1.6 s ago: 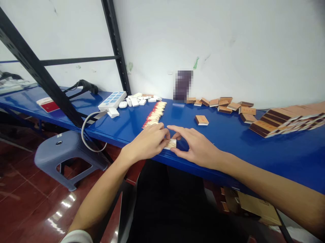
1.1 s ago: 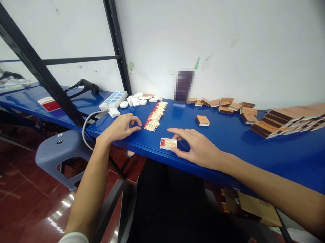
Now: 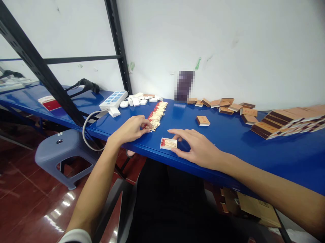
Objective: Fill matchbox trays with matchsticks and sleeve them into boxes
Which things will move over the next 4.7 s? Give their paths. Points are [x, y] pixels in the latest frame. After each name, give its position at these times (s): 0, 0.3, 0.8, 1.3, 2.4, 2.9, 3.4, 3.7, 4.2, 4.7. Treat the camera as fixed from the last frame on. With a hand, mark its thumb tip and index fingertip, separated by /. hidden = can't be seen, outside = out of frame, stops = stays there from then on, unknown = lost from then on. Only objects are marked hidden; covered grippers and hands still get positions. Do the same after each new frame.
left hand: [150, 129]/[152, 130] [148, 129]/[149, 130] [149, 129]/[150, 132] [147, 129]/[149, 130] [171, 140]/[170, 144] [146, 129]/[146, 128] [150, 129]/[151, 131] [150, 129]/[151, 132] [173, 143]/[171, 146] [171, 145]/[169, 147]
right hand: [173, 148]/[167, 132] [173, 148]/[167, 133] [174, 148]/[167, 133] [174, 148]/[167, 133] [174, 148]/[167, 125] [173, 148]/[167, 132] [173, 148]/[167, 137] [173, 148]/[167, 137] [174, 147]/[167, 126] [173, 149]/[166, 132]

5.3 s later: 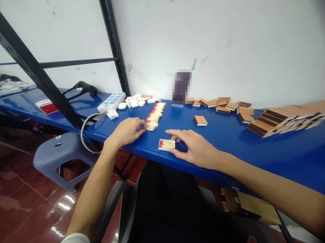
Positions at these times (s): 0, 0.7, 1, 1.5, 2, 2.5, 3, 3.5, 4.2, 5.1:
red-tipped matchstick: hidden hidden hidden hidden hidden hidden hidden [149, 134] [159, 136] hidden
left hand: [145, 129]/[145, 130] [147, 129]/[147, 132] [152, 133]/[151, 136] [167, 141]/[166, 144] [155, 131]/[156, 134] [148, 130]/[148, 131] [147, 129]/[146, 133] [149, 129]/[148, 133] [156, 134]/[156, 138] [160, 136]/[162, 138]
right hand: [172, 149]/[164, 133] [172, 149]/[164, 134] [172, 149]/[165, 131] [172, 148]/[165, 130] [172, 149]/[167, 138] [172, 149]/[161, 144] [172, 148]/[162, 136] [172, 148]/[163, 129] [171, 148]/[164, 128] [171, 148]/[164, 132]

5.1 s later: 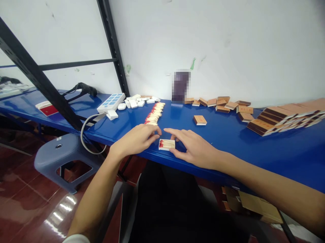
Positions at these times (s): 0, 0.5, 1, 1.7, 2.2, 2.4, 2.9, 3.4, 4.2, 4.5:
white matchbox tray: [167, 144] [166, 143] [168, 140] [166, 138] [166, 139] hidden hidden hidden hidden hidden
brown matchbox sleeve: [200, 120] [200, 120] [195, 120] [180, 138] [175, 138] [176, 137] [183, 134] [267, 113] [266, 117] [266, 117]
left hand: [159, 136]/[162, 138] [170, 147]/[162, 142] [169, 144]/[163, 141] [169, 142]/[163, 139] [173, 146]/[174, 135] [175, 145]/[177, 134] [176, 141]/[180, 128] [178, 142]/[178, 139] [175, 141]/[175, 145] [148, 106]/[148, 108]
right hand: [171, 148]/[163, 132] [170, 149]/[165, 139] [194, 125]/[193, 121] [181, 142]/[177, 137] [178, 143]/[172, 135] [177, 144]/[171, 137] [179, 141]/[175, 136] [266, 118]/[264, 122] [258, 124]/[254, 121] [237, 115]/[237, 114]

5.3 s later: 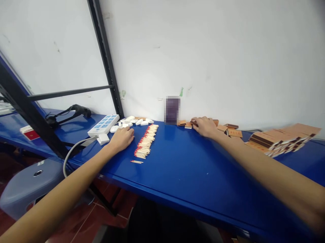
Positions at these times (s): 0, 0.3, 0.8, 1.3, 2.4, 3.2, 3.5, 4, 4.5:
white matchbox tray: hidden [122, 140] [145, 159] [166, 168] [165, 167] [156, 171] [151, 170] [158, 162] [157, 163]
brown matchbox sleeve: [194, 123] [195, 138] [197, 143] [199, 148] stops
few red-tipped matchsticks: [137, 162] [137, 162] [137, 162] [138, 162] [143, 163] [152, 168] hidden hidden hidden
left hand: [133, 136]/[132, 137] [123, 143]/[127, 137] [145, 161]/[150, 145] [136, 159]/[140, 156] [142, 162]/[139, 165] [151, 167]/[152, 171] [149, 165]/[146, 170] [137, 156]/[139, 158] [137, 158]/[136, 161]
right hand: [194, 125]/[192, 121] [191, 143]/[190, 133] [179, 160]/[173, 146] [166, 178]/[161, 164] [168, 174]/[165, 166] [157, 178]/[157, 169] [151, 177]/[152, 168] [167, 167]/[157, 157] [164, 169]/[157, 159]

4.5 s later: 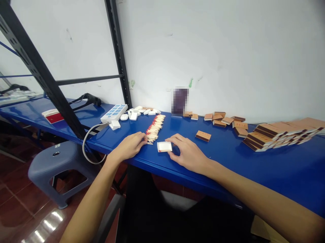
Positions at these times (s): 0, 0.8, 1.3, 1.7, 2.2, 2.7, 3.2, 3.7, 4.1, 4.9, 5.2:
red-tipped matchstick: [150, 143] [162, 148] hidden hidden hidden hidden hidden hidden hidden hidden hidden
red-tipped matchstick: hidden hidden hidden hidden [149, 144] [150, 145] [153, 145] [161, 147] hidden hidden hidden
left hand: [146, 141]/[145, 144] [160, 147]/[159, 150] [148, 139]/[148, 141] [144, 141]/[145, 143] [144, 141]/[144, 145] [148, 144]/[146, 147] [150, 143]/[148, 147] [159, 145]/[159, 146] [150, 145]/[149, 147] [147, 142]/[149, 142] [146, 142]/[144, 142]

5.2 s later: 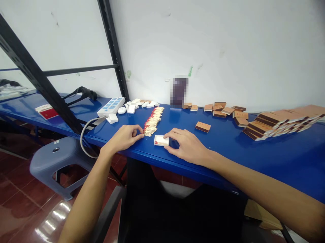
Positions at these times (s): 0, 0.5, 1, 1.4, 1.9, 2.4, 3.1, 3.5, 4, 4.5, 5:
red-tipped matchstick: hidden [147, 136] [147, 136] [163, 141] hidden hidden hidden hidden hidden hidden hidden
red-tipped matchstick: hidden hidden hidden hidden [147, 136] [149, 137] [163, 141] hidden hidden hidden hidden
left hand: [144, 135]/[142, 135] [146, 134]/[144, 136] [147, 132]/[145, 134] [161, 141]/[161, 142] [142, 134]/[142, 134] [146, 135]/[144, 138] [162, 139]/[160, 142] [154, 133]/[153, 135] [145, 134]/[146, 134] [146, 132]/[145, 135] [143, 133]/[142, 134]
right hand: [166, 146]/[164, 140] [166, 146]/[163, 139] [165, 146]/[163, 136] [166, 147]/[161, 131] [166, 146]/[161, 131] [166, 146]/[161, 131] [166, 146]/[161, 132] [165, 146]/[162, 139] [167, 144]/[165, 144] [166, 145]/[163, 139] [166, 145]/[161, 131]

